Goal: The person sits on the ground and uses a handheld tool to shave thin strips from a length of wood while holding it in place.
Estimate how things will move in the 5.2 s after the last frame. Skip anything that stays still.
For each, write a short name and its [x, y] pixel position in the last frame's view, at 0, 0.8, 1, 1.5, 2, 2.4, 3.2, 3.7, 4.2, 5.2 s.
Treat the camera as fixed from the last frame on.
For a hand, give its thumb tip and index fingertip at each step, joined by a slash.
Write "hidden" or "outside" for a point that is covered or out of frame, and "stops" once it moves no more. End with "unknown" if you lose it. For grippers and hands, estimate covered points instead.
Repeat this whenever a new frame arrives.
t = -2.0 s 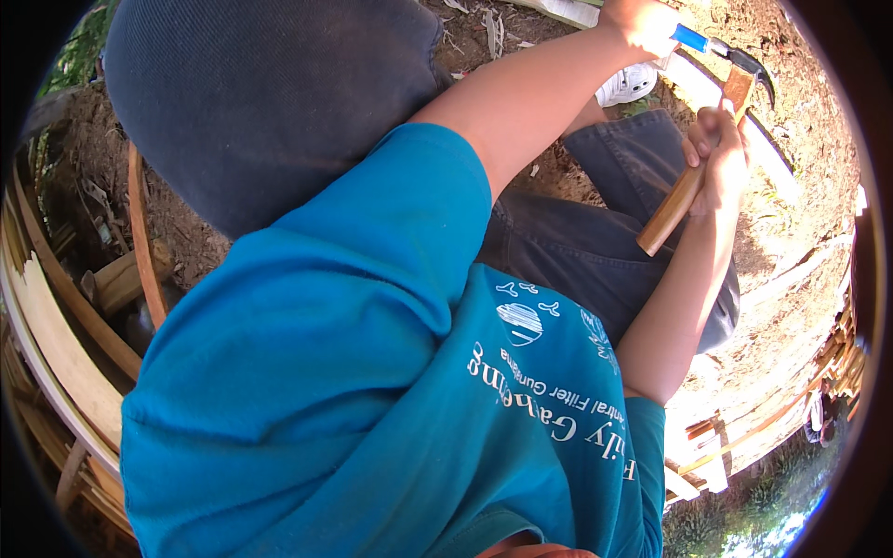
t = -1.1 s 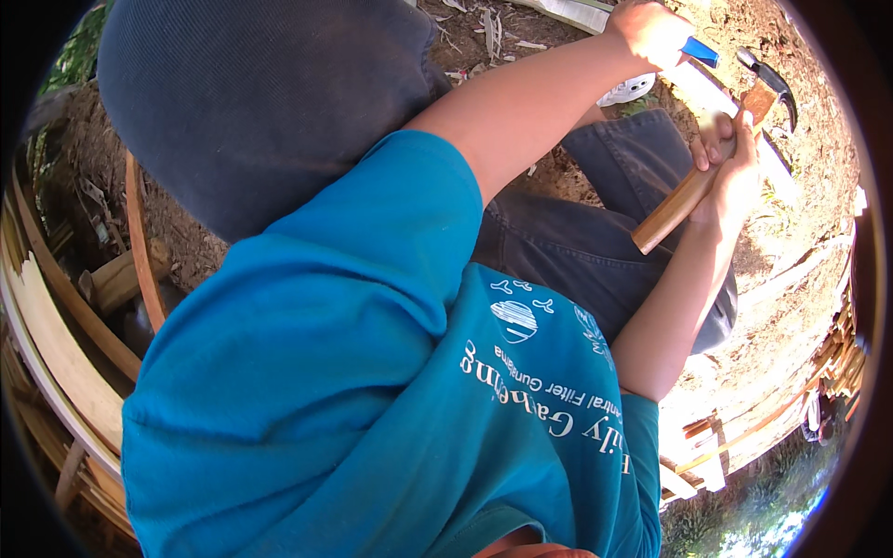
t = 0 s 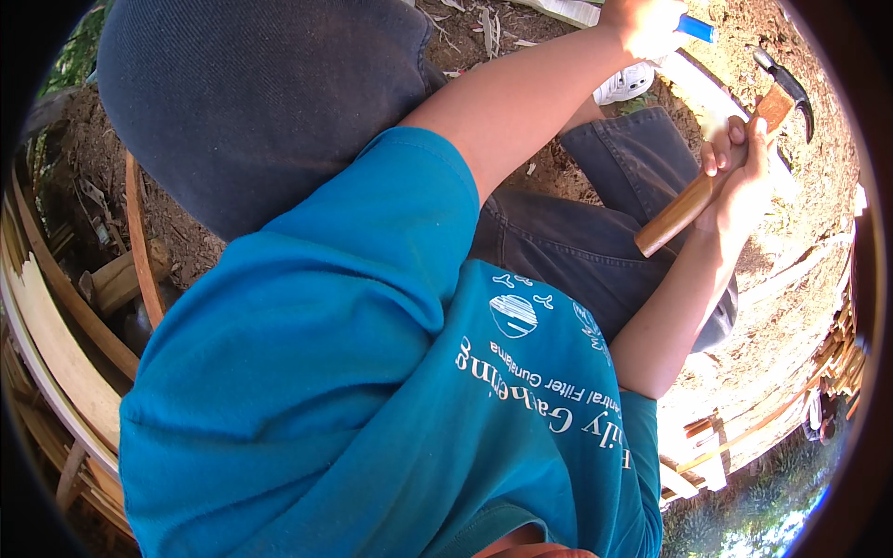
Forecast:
claw hammer with wooden handle: [730, 162] [703, 149] [720, 162] [713, 161] [706, 156] [704, 156] [708, 160] [701, 157] [731, 182] [682, 219]
blue-handled chisel: [682, 22] [666, 29] [697, 52] [661, 47] [642, 51] [639, 65] [625, 67] [617, 55] [666, 92] [634, 48]
long pale length of wood: [673, 66] [673, 66] [673, 66] [673, 66] [673, 66] [659, 62] [659, 75] [658, 69] [668, 94] [668, 94]
left hand: [688, 29]/[705, 24] [666, 37]/[668, 33] [694, 52]/[695, 53] [658, 45]/[653, 39] [636, 53]/[638, 43] [646, 61]/[642, 56] [630, 61]/[647, 57] [610, 49]/[644, 50] [655, 98]/[667, 84] [647, 64]/[642, 48]
right hand: [754, 119]/[748, 121] [726, 108]/[718, 115] [747, 119]/[736, 121] [740, 114]/[724, 122] [730, 108]/[720, 104] [728, 102]/[718, 110] [731, 111]/[718, 114] [726, 110]/[714, 110] [764, 142]/[749, 130] [718, 190]/[708, 154]

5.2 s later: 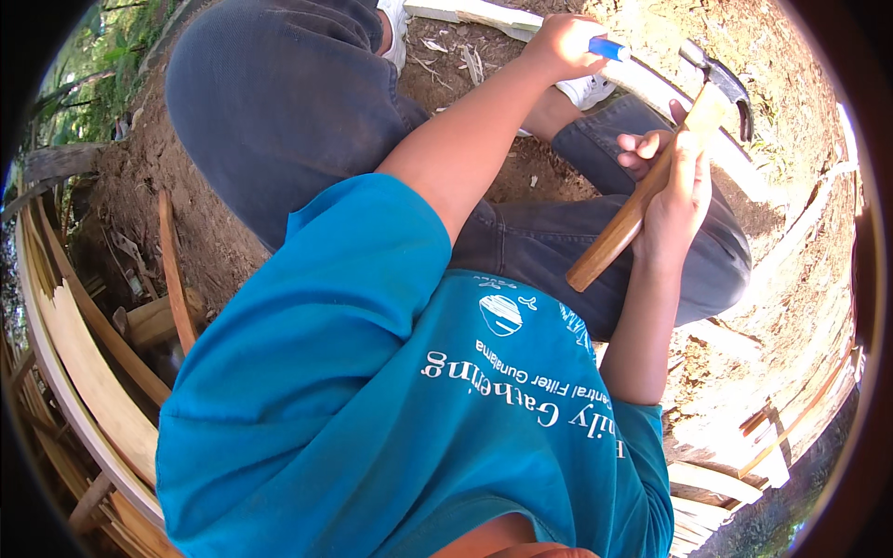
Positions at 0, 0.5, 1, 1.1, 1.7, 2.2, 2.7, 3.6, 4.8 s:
claw hammer with wooden handle: [666, 173] [602, 155] [595, 149] [598, 151] [607, 155] stops
left hand: [609, 57]/[601, 44] [601, 56]/[585, 46] [595, 43]/[586, 34] [598, 47]/[592, 37] [601, 53]/[592, 45] [599, 56]/[597, 38] [599, 54]/[597, 36] [614, 60]/[598, 55] [608, 49]/[591, 48]
right hand: [687, 132]/[671, 107] [619, 106]/[617, 109] [607, 93]/[604, 99] [616, 99]/[613, 105] [626, 100]/[621, 109] [631, 101]/[626, 110] [634, 103]/[630, 113] [633, 104]/[631, 119] [630, 99]/[619, 93]

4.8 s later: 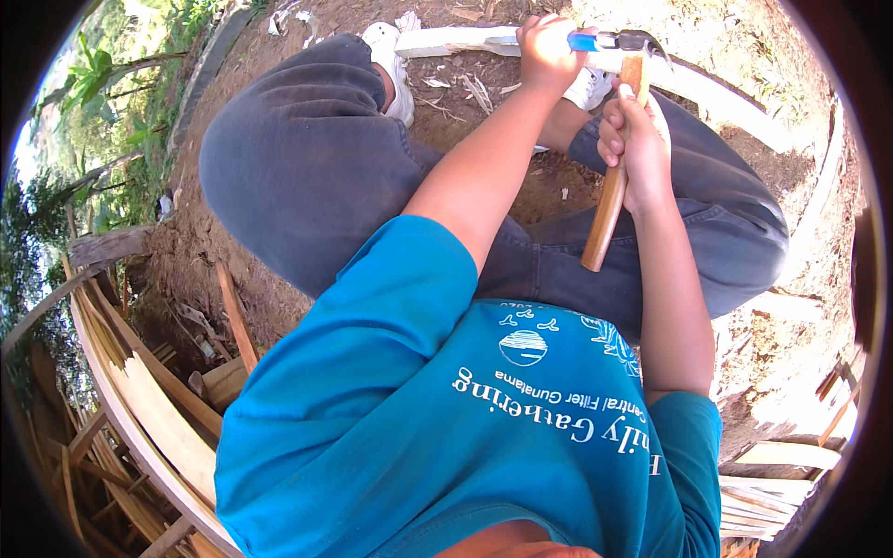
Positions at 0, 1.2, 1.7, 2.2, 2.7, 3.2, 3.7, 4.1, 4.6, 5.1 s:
blue-handled chisel: [572, 40] [577, 45] [575, 42] [578, 43] [579, 44] [580, 41] [554, 44] [580, 51] [571, 50] [572, 52]
left hand: [592, 39]/[576, 44] [592, 40]/[585, 39] [589, 32]/[584, 24] [593, 37]/[587, 34] [594, 36]/[587, 27] [593, 34]/[588, 32] [566, 43]/[558, 36] [595, 41]/[590, 44] [586, 40]/[582, 41] [584, 43]/[582, 45]
right hand: [623, 90]/[612, 87] [636, 95]/[621, 89] [628, 94]/[618, 88] [632, 91]/[624, 90] [634, 87]/[625, 87] [633, 84]/[626, 88] [606, 89]/[606, 99] [652, 92]/[643, 95] [618, 95]/[603, 90] [631, 97]/[619, 91]

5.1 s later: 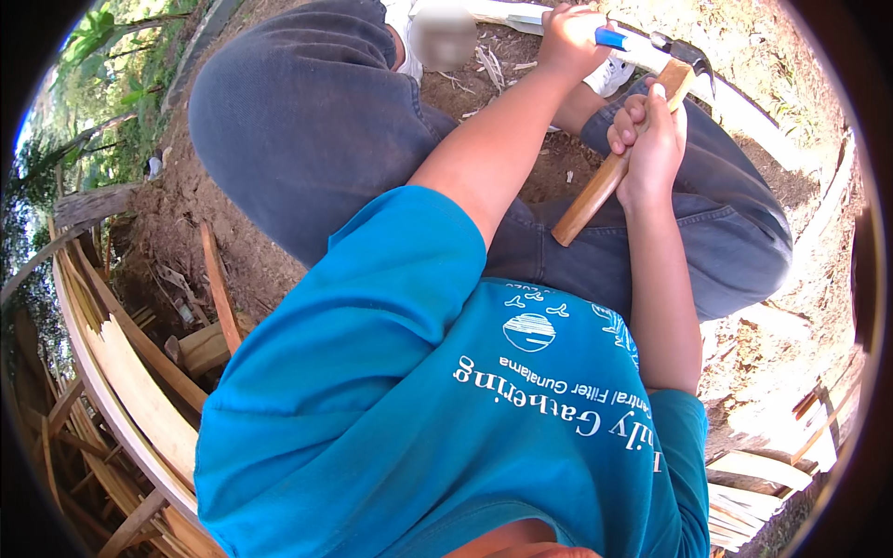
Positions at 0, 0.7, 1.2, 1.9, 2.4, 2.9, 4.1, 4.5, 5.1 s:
claw hammer with wooden handle: [632, 144] [635, 144] [633, 144] [630, 136] [626, 129] [624, 125] [613, 122] stops
blue-handled chisel: [597, 36] [602, 33] [601, 31] [593, 24] [590, 22] [585, 23] [578, 13] stops
left hand: [610, 29]/[608, 31] [609, 28]/[608, 21] [610, 26]/[607, 20] [599, 22]/[603, 2] [598, 22]/[600, 4] [592, 21]/[592, 8] [593, 7]/[594, 1] [589, 6]/outside [590, 6]/outside
right hand: [656, 86]/[644, 79] [647, 80]/[640, 86] [655, 79]/[642, 75] [642, 73]/[635, 76] [648, 68]/[638, 65] [639, 64]/[634, 69] [627, 61]/[623, 65] [618, 57]/[618, 66] [628, 55]/[624, 60]

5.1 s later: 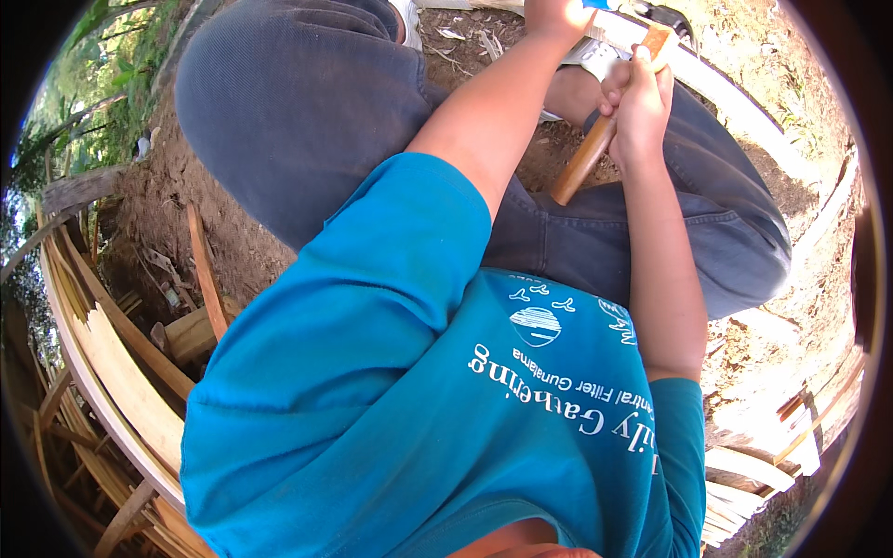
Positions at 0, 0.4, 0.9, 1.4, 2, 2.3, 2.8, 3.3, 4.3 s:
claw hammer with wooden handle: [619, 110] [626, 107] [624, 103] [620, 105] [637, 118] [614, 113] [630, 114] [624, 117] [618, 111]
left hand: outside outside outside [575, 8]/[577, 1] [604, 10]/[595, 3] [605, 4]/outside [593, 7]/outside [603, 5]/outside outside
right hand: [638, 51]/[633, 55] [641, 48]/[636, 53] [634, 48]/[631, 54] [631, 49]/[628, 58] [662, 61]/[655, 68] [628, 56]/[624, 58] [652, 52]/[637, 51] [646, 55]/[640, 65] [639, 50]/[633, 58]

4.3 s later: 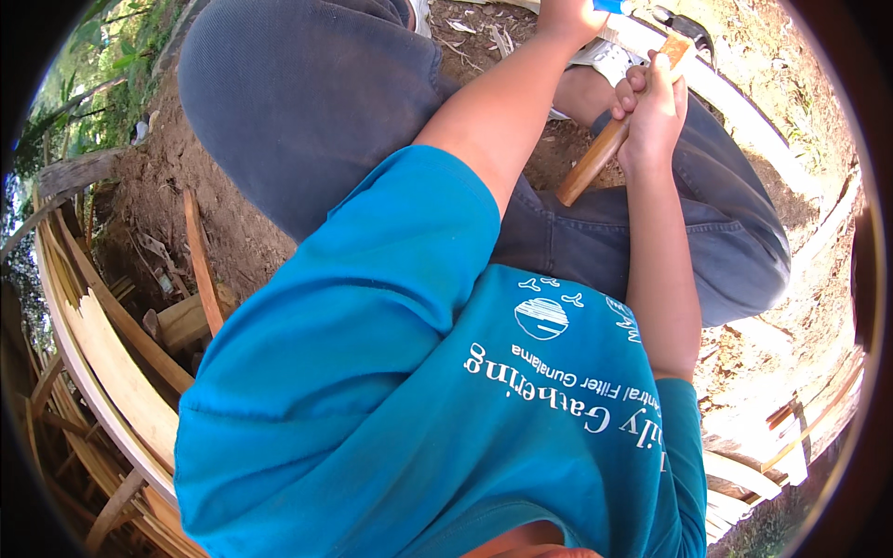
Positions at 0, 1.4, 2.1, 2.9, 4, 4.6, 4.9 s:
claw hammer with wooden handle: [631, 116] [628, 121] [650, 121] [631, 115] [629, 113] [625, 108] [640, 116]
left hand: [610, 2]/outside [610, 20]/[601, 5] [613, 2]/outside [607, 0]/outside outside [589, 2]/outside [615, 3]/outside
right hand: [657, 57]/[650, 64] [641, 59]/[635, 68] [679, 64]/[670, 61] [644, 55]/[644, 62] [648, 53]/[642, 53] [638, 50]/[635, 58] [660, 53]/[651, 51]

